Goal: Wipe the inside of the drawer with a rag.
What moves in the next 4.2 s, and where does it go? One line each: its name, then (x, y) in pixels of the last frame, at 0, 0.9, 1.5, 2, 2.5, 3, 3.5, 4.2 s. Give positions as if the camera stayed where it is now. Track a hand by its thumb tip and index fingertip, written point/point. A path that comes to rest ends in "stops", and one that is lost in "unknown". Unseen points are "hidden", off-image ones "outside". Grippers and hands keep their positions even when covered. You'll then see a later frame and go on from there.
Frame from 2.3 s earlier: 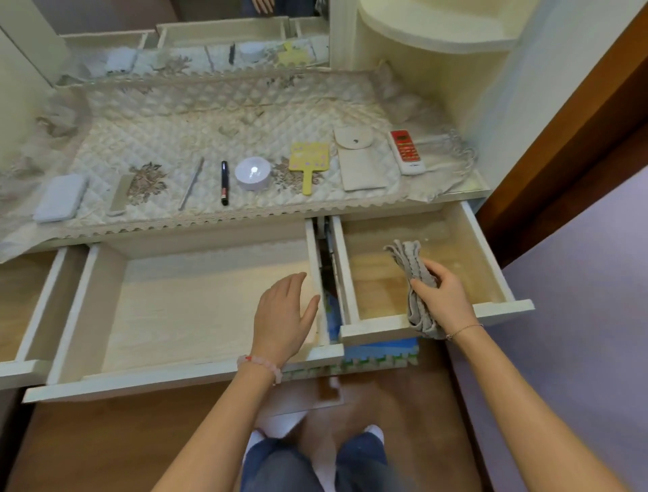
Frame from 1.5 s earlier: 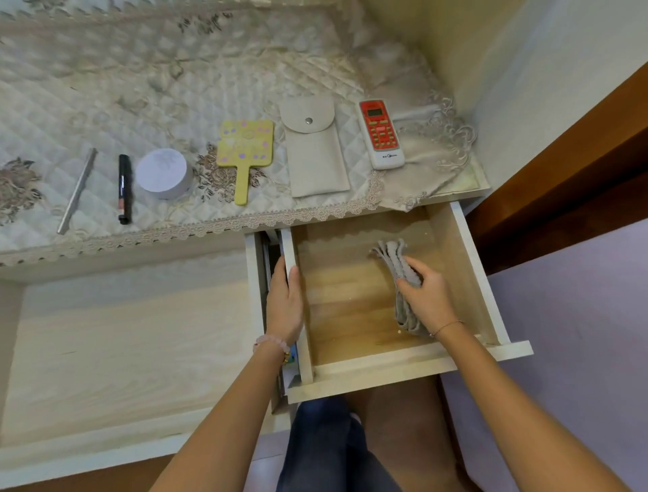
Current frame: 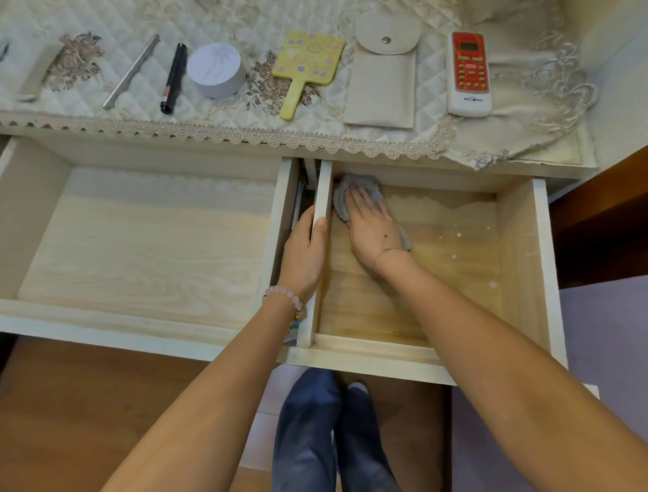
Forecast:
gray rag: (367, 210) (472, 242) (362, 239) (472, 276) (362, 282) (449, 308) (362, 305) (467, 267)
right hand: (354, 217)/(350, 186) (463, 244)/(474, 215) (353, 248)/(347, 217) (469, 275)/(472, 243) (367, 292)/(351, 264) (439, 322)/(416, 289) (370, 314)/(346, 296) (457, 265)/(469, 236)

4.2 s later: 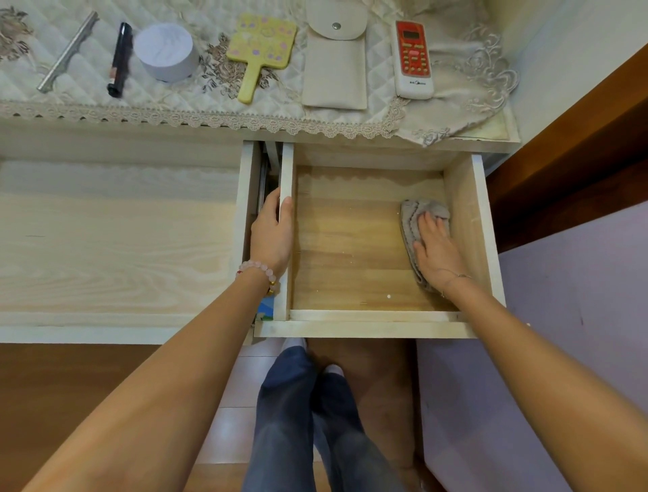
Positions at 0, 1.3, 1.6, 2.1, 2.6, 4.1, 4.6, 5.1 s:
gray rag: (423, 238) (435, 256) (421, 277) (250, 313) hidden hidden hidden hidden
left hand: (285, 196)/(287, 188) (302, 245)/(295, 210) (299, 285)/(275, 234) outside unknown
right hand: (414, 237)/(422, 211) (432, 237)/(437, 210) (420, 255)/(417, 225) (239, 285)/(228, 233) unknown

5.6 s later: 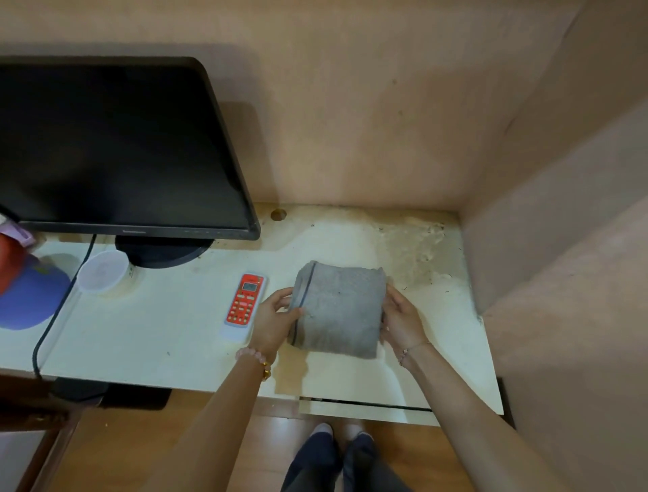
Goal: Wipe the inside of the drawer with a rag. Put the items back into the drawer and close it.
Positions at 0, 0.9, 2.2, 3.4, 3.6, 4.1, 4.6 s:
left hand: (303, 309)/(299, 289) (298, 274)/(289, 248) (430, 421)/(456, 366) unknown
right hand: (381, 299)/(374, 280) (411, 276)/(425, 243) outside unknown

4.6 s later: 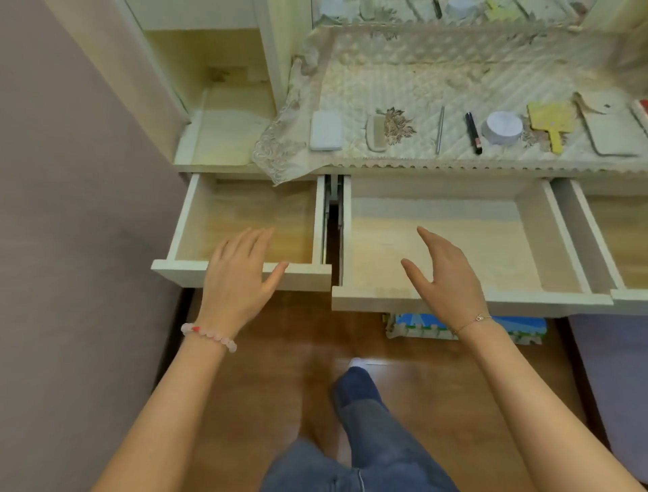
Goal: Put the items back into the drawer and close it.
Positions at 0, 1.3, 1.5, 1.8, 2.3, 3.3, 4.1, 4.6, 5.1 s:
white power bank: (326, 130) (326, 130) (326, 130) (327, 131) (333, 126) (498, 146) (594, 126) (587, 119) (581, 120)
red and white remote control: (643, 112) (643, 112) (643, 112) (643, 112) (643, 112) (643, 112) (643, 112) outside outside
left hand: (283, 263)/(266, 237) (328, 134)/(319, 129) (329, 136)/(314, 122) (335, 139)/(306, 128) (337, 132)/(320, 128) (500, 156)/(482, 149) (604, 132)/(575, 130) (596, 124)/(569, 121) (592, 125)/(567, 122)
right hand: (404, 261)/(420, 228) (403, 146)/(417, 128) (405, 145)/(420, 127) (408, 145)/(422, 128) (425, 147)/(441, 131) (625, 181)/(643, 163) outside outside outside

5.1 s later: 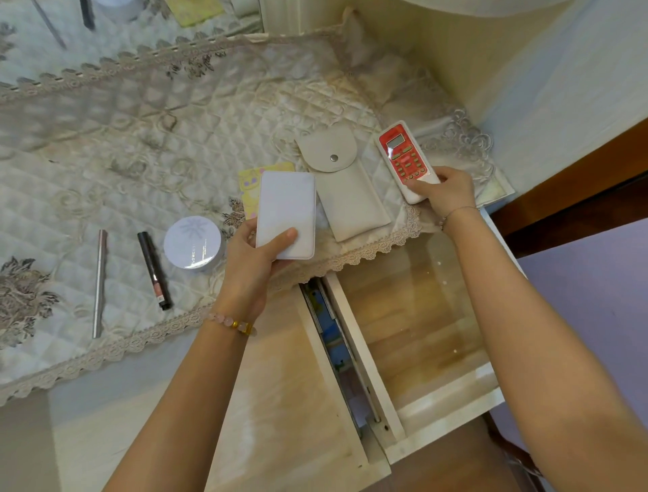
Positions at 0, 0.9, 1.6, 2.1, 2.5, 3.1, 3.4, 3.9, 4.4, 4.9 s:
white power bank: (287, 215) (185, 380) outside outside outside outside outside outside outside outside
red and white remote control: (407, 161) (330, 317) outside outside outside outside outside outside stops
left hand: (295, 230)/(276, 215) (199, 400)/(177, 378) outside outside outside outside outside outside outside outside
right hand: (403, 184)/(414, 176) (340, 361)/(339, 333) outside outside outside outside outside outside outside outside

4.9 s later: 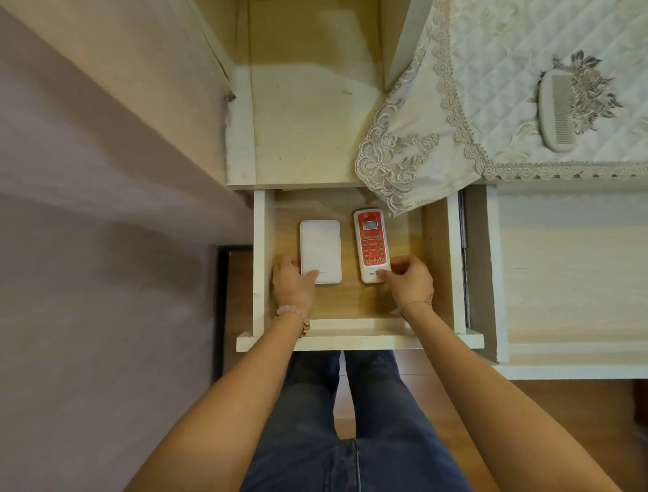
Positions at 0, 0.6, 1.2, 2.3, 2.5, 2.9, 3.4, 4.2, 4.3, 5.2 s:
left hand: (316, 269)/(298, 260) (319, 236)/(307, 198) (392, 233)/(379, 177) outside outside outside outside outside outside outside
right hand: (377, 268)/(390, 262) (426, 238)/(451, 200) (566, 291)/(624, 257) outside outside outside outside outside outside outside

